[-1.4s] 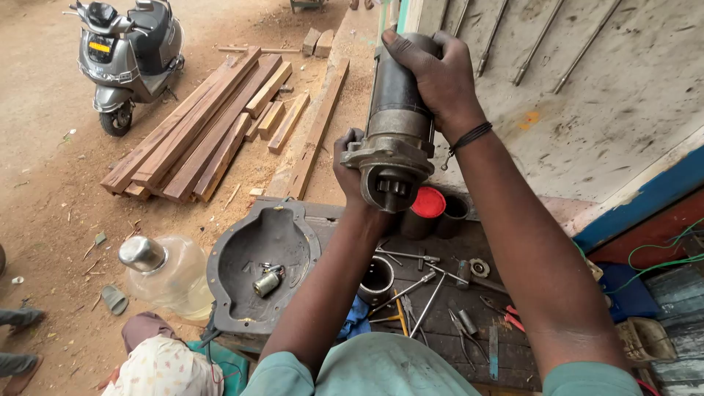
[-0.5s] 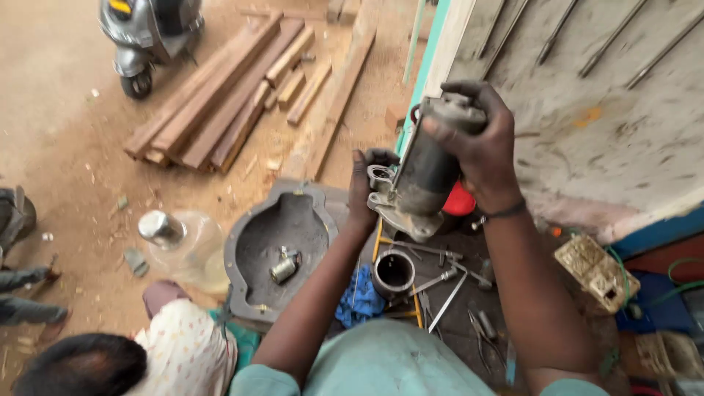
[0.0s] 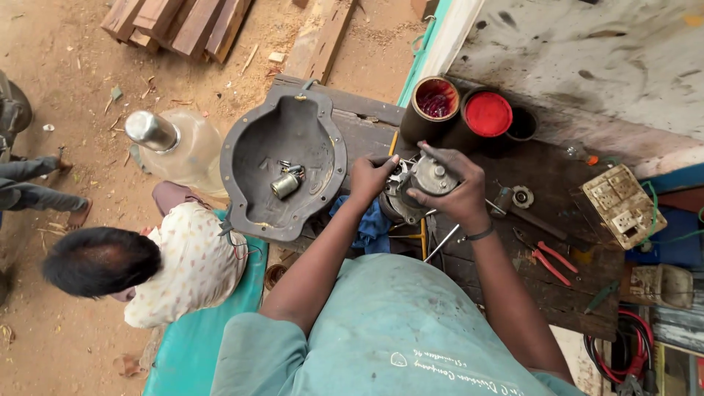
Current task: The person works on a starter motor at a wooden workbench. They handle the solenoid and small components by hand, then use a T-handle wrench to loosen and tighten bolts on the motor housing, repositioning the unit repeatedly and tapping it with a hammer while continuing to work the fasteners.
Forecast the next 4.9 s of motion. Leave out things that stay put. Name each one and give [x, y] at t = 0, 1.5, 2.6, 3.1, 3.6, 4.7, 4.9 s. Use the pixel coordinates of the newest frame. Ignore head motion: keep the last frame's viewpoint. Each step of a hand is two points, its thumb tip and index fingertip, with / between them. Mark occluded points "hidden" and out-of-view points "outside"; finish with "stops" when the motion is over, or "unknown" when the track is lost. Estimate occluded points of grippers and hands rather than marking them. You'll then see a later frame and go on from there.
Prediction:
cylindrical metal solenoid: [286, 185] [267, 158] [228, 152] [254, 156] [283, 168] [292, 187] [292, 187]
solenoid plunger with yellow tip: hidden hidden [310, 170] [321, 194] [435, 161] [430, 146] [454, 193]
left hand: [397, 159]/[392, 159] [290, 198]/[277, 188] [277, 193]/[265, 173] [275, 194]/[275, 172] [284, 201]/[277, 179] [410, 229]/[402, 208] [411, 230]/[403, 211]
right hand: [409, 191]/[423, 144] [379, 189]/[418, 163] [302, 175]/[308, 171] [311, 199]/[318, 193] [423, 167]/[443, 160] [428, 152]/[431, 139] [450, 201]/[458, 190]

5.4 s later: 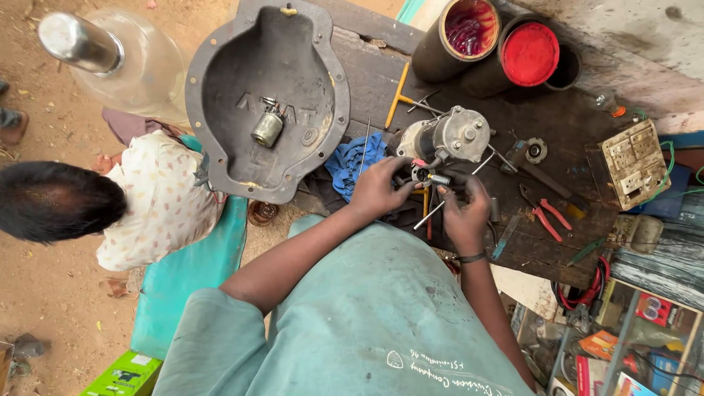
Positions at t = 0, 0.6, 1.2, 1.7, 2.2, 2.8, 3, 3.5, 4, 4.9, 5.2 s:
solenoid plunger with yellow tip: [437, 178] [432, 177] [429, 178] [423, 174] [423, 176] [424, 178] hidden hidden hidden hidden hidden
right hand: [440, 187]/[450, 177] [434, 183]/[442, 171] [433, 182]/[434, 171] [430, 183]/[432, 168] [433, 184]/[424, 168] [428, 189]/[434, 172] [434, 182]/[437, 175] [441, 180]/[438, 176] [434, 180]/[432, 172] stops

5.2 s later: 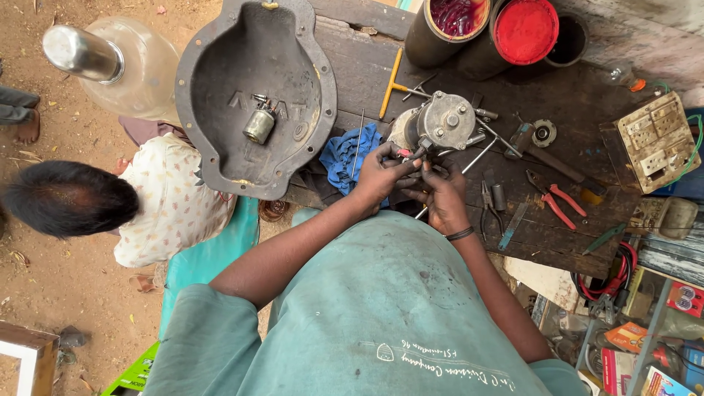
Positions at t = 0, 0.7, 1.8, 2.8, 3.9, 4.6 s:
starter motor: [433, 125] [443, 121] [419, 105] stops
cylindrical metal solenoid: [260, 125] [260, 125] [271, 116] [279, 119] [279, 118] [270, 136]
metal coil spring: hidden hidden [495, 116] [434, 157] [423, 160] [423, 160]
left hand: [416, 160]/[408, 155] [419, 159]/[411, 153] [288, 109]/[274, 104] [289, 125]/[265, 113] [286, 121]/[262, 113] [252, 107]/[260, 110]
right hand: [425, 165]/[427, 156] [432, 160]/[434, 156] [495, 120]/[501, 103] [424, 164]/[438, 153] [523, 131]/[523, 117] [448, 16]/outside

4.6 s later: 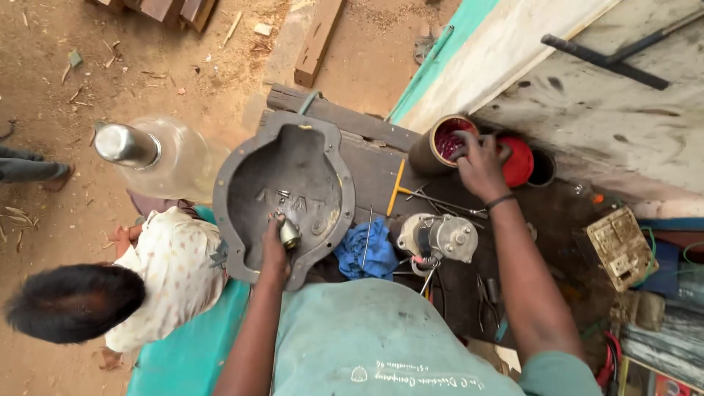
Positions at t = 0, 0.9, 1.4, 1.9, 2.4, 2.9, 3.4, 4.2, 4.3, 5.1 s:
cylindrical metal solenoid: [287, 232] [406, 252] [418, 278] [428, 267] [417, 259] [406, 255] [406, 260] [408, 269] [411, 276] [339, 288]
left hand: [280, 211]/[286, 214] [377, 223]/[403, 221] [404, 227]/[414, 233] [413, 220]/[417, 219] [404, 214]/[414, 210] [393, 221]/[406, 215] [387, 227]/[394, 222] [397, 224]/[406, 228] [398, 231]/[410, 232] [315, 260]/[328, 260]
right hand: [461, 159]/[457, 135] [461, 342]/[439, 316] [425, 360]/[428, 333] [442, 358]/[433, 348] [523, 325]/[474, 355] [434, 349]/[448, 340] [418, 319]/[435, 305] [499, 283]/[488, 336] [507, 288]/[494, 343] [430, 368]/[396, 357]

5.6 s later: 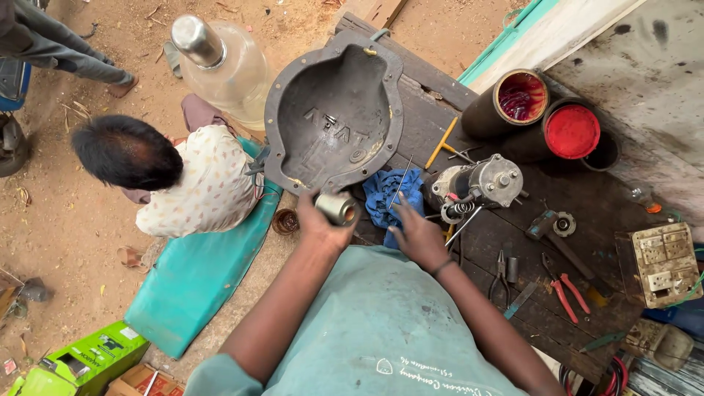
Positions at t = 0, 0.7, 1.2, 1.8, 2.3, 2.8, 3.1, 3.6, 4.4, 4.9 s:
cylindrical metal solenoid: [336, 208] [329, 223] [345, 216] [456, 255] [492, 288] [479, 265] [461, 256] [369, 213] [445, 259] [481, 276]
blue rag: [392, 196] [398, 191] [396, 196] [410, 203] stops
left hand: [318, 186]/[329, 188] [311, 202]/[321, 204] [325, 189]/[340, 194] [472, 272]/[479, 249] [497, 311]/[528, 280] [507, 294]/[490, 249] [463, 284]/[471, 245] [358, 193]/[370, 198] [462, 282]/[479, 242] [468, 288]/[492, 263]
right hand: [391, 229]/[395, 205] [383, 207]/[376, 202] [380, 214]/[383, 206] [440, 263]/[459, 229] [469, 276]/[504, 250] [464, 264]/[492, 248] [449, 266]/[468, 236] [376, 241]/[381, 235] [428, 278]/[429, 260] [466, 314]/[503, 277]

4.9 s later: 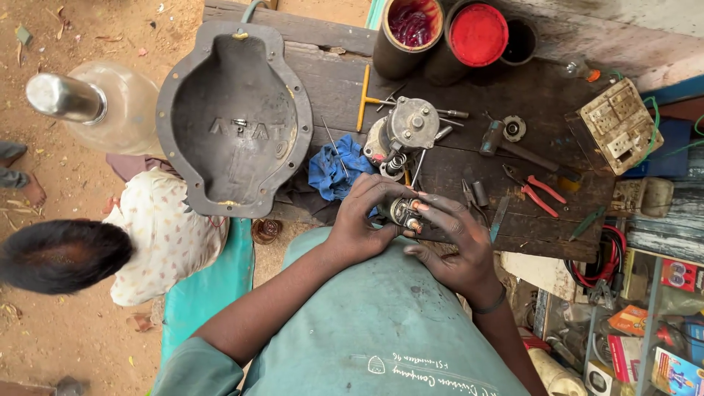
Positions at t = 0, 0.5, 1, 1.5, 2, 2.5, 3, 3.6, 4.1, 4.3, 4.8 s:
cylindrical metal solenoid: [405, 212] [400, 206] [349, 187] [348, 197] [356, 201] [341, 179] [424, 204] [482, 192] [441, 178] [429, 176] [416, 183]
left hand: [403, 227]/[410, 195] [390, 221]/[402, 188] [371, 211]/[356, 177] [362, 216]/[355, 181] [366, 223]/[365, 184] [358, 194]/[336, 162] [425, 229]/[415, 188] [401, 184]/[377, 155] [403, 180]/[389, 162] [401, 182]/[390, 164] [400, 186]/[394, 166]
right hand: [402, 254]/[420, 206] [391, 251]/[397, 211] [392, 189]/[383, 159] [387, 186]/[384, 174] [387, 183]/[385, 175] [377, 212]/[371, 180] [413, 225]/[430, 194] [504, 195]/[475, 180] [436, 189]/[458, 171] [419, 188]/[446, 162] [403, 199]/[427, 167]

